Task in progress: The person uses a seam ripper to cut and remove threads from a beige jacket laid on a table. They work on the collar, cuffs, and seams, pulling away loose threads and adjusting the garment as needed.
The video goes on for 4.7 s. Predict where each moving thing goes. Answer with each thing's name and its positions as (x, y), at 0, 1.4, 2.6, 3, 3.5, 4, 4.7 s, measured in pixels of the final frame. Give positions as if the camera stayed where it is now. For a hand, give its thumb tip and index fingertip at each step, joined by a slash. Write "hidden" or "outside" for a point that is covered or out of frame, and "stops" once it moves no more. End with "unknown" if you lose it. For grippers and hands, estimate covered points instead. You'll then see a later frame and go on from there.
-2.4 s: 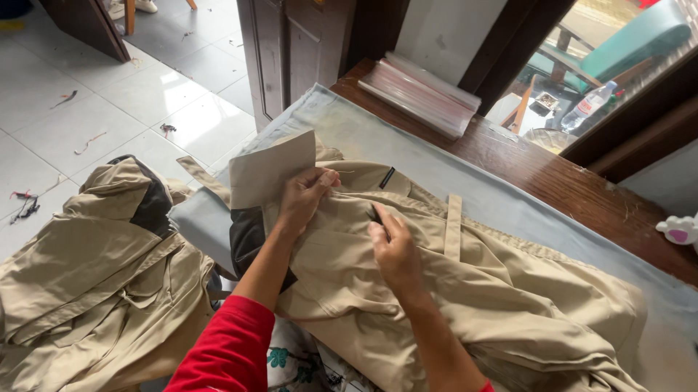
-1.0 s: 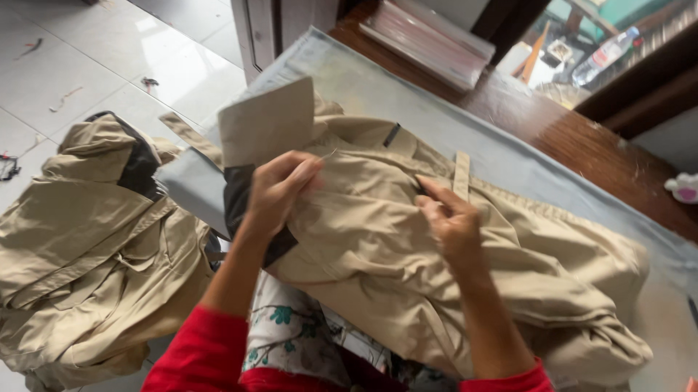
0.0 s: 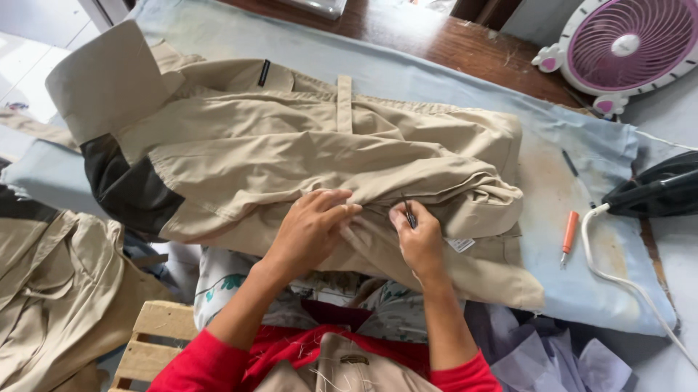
beige jacket with dark shoulder panel: (311, 169) (316, 161) (338, 127) (339, 119) (351, 99) (342, 96) (334, 101)
black thread snips: (410, 216) (386, 273) (519, 209) (567, 135) (577, 136) (425, 181) (392, 241)
left hand: (344, 217)/(354, 209) (343, 202)/(358, 195) (260, 97)/(256, 98) (264, 113)/(259, 105) (298, 68)/(305, 67) (268, 86)/(277, 73) (355, 122)/(344, 127)
right hand: (394, 214)/(394, 210) (367, 262)/(363, 269) (500, 208)/(509, 204) (539, 148)/(534, 150) (567, 119)/(556, 131) (442, 162)/(432, 168) (398, 242)/(379, 236)

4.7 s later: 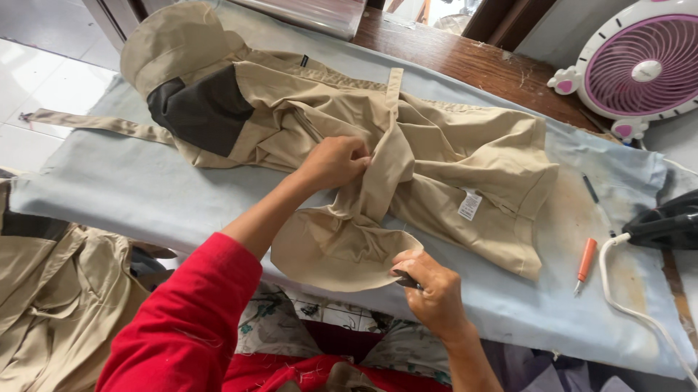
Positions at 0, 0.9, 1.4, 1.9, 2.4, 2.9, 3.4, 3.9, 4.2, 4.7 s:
black thread snips: (408, 281) (407, 127) (387, 128) (450, 188) (417, 262) (408, 279) (417, 265) (423, 324) (405, 330) (390, 338)
left hand: (370, 156)/(358, 159) (346, 246)/(364, 213) (404, 197)/(408, 181) (369, 193)/(373, 162) (374, 198)/(369, 178) (385, 247)/(381, 262) (383, 263)/(387, 255) (380, 265)/(382, 265) (362, 260)/(378, 263) (363, 280)/(373, 270)
right hand: (414, 281)/(394, 276) (415, 140)/(401, 115) (400, 129)/(386, 114) (438, 195)/(436, 204) (395, 262)/(391, 247) (384, 276)/(382, 299) (394, 262)/(395, 260) (402, 329)/(392, 338) (378, 332)/(377, 343) (377, 343)/(370, 334)

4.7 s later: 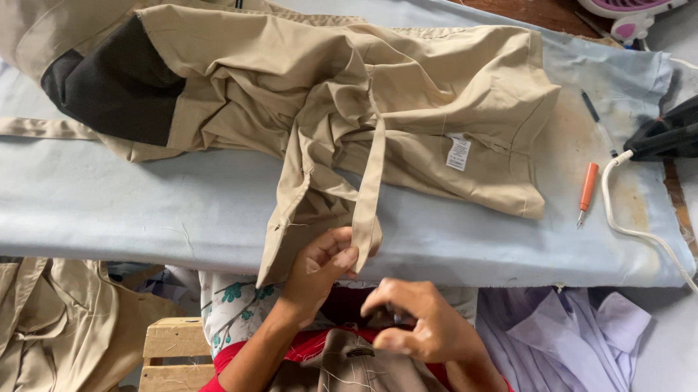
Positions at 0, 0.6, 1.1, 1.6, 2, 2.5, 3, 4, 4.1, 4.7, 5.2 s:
beige jacket with dark shoulder panel: (311, 103) (308, 103) (306, 107) (306, 111) (306, 109) (296, 101) (302, 101) (321, 103) (320, 104) (325, 107) (327, 104)
black thread snips: (390, 318) (392, 258) (396, 265) (390, 298) (414, 307) (441, 250) (394, 240) (389, 269) (387, 274) stops
left hand: (353, 252)/(364, 238) (358, 268)/(370, 252) (361, 275)/(366, 245) (359, 263)/(366, 235) (343, 260)/(366, 232) (366, 297)/(365, 238) (284, 260)/(293, 233) (308, 286)/(321, 255) (318, 263)/(319, 247) (324, 267)/(323, 239) (324, 266)/(322, 242)
right hand: (377, 328)/(368, 315) (384, 262)/(385, 249) (377, 263)/(382, 271) (366, 293)/(359, 300) (385, 306)/(379, 314) (421, 237)/(418, 232) (372, 242)/(357, 230) (378, 277)/(378, 263) (370, 279)/(375, 263) stops

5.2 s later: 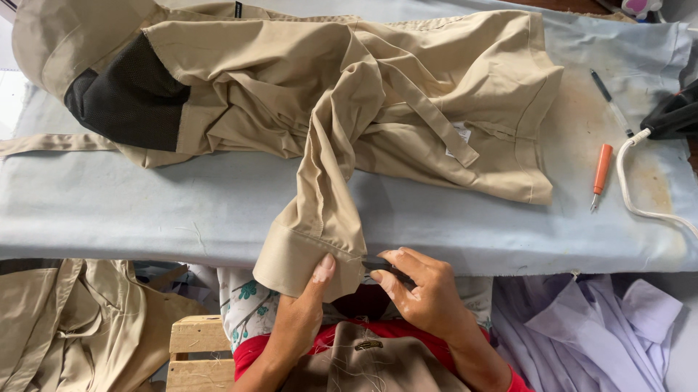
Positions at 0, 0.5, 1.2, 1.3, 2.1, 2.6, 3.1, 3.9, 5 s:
black thread snips: (387, 268) (387, 270) (390, 272) (398, 278) (407, 280) (392, 267) (397, 273) (398, 277) (399, 266)
left hand: (329, 260)/(328, 238) (333, 263)/(332, 238) (339, 269)/(341, 246) (341, 269)/(344, 247) (349, 261)/(337, 236) (343, 259)/(339, 238) (340, 256)/(336, 239) (348, 261)/(345, 242) (356, 272)/(358, 255)
right hand: (376, 273)/(381, 262) (376, 274)/(377, 264) (376, 275)/(379, 271) (373, 280)/(380, 268) (388, 269)/(384, 279) (382, 272)/(383, 261) (385, 274)/(391, 264) (379, 282)/(388, 269) (394, 269)/(393, 257)

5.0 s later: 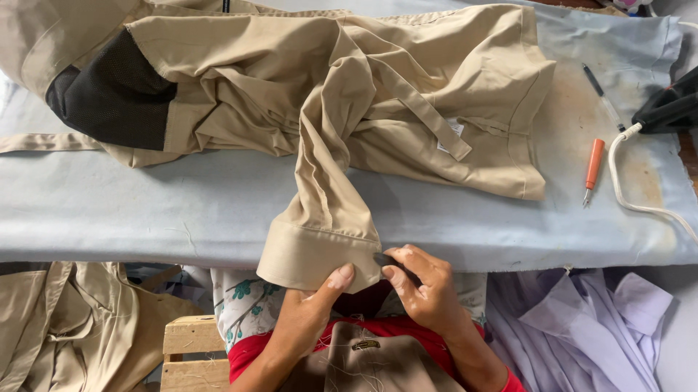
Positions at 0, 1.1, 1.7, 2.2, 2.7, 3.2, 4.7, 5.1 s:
black thread snips: (393, 264) (403, 294) (390, 258) (386, 267) (385, 269) (389, 299) (388, 289) (385, 255)
left hand: (349, 270)/(351, 252) (332, 269)/(334, 251) (332, 272)/(336, 254) (329, 275)/(333, 255) (333, 277)/(337, 257) (336, 272)/(339, 250) (326, 252)/(342, 245) (317, 251)/(337, 244)
right hand: (387, 266)/(386, 255) (374, 290)/(373, 298) (380, 263)/(381, 251) (378, 270)/(376, 260) (376, 271)/(376, 263) (358, 301)/(366, 307) (360, 280)/(358, 291) (371, 265)/(373, 248)

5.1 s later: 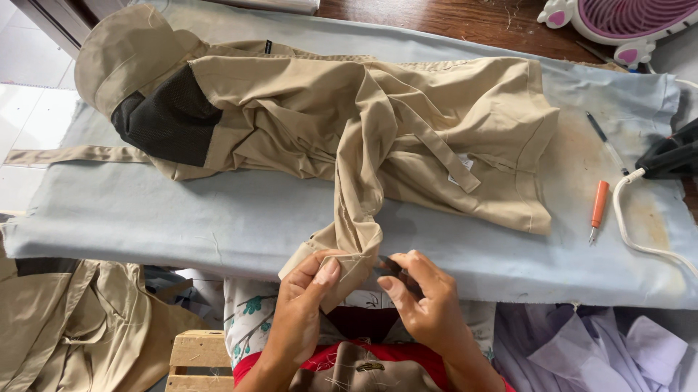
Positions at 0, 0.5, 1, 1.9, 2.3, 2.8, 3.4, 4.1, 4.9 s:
black thread snips: (397, 272) (388, 275) (414, 277) (430, 241) (457, 255) (420, 277) (368, 310) (354, 263) (345, 263)
left hand: (335, 263)/(353, 259) (346, 274)/(364, 270) (266, 243)/(295, 226) (269, 256)/(298, 236) (289, 256)/(315, 251) (343, 288)/(352, 273) (294, 255)/(311, 249) (323, 274)/(323, 290) (289, 254)/(310, 253)
right hand: (384, 280)/(386, 266) (386, 278)/(386, 273) (383, 274)/(388, 251) (407, 241)/(397, 236) (418, 246)/(423, 232) (361, 276)/(355, 267) (340, 311)/(353, 319) (334, 262)/(337, 260) (350, 268)/(344, 248)

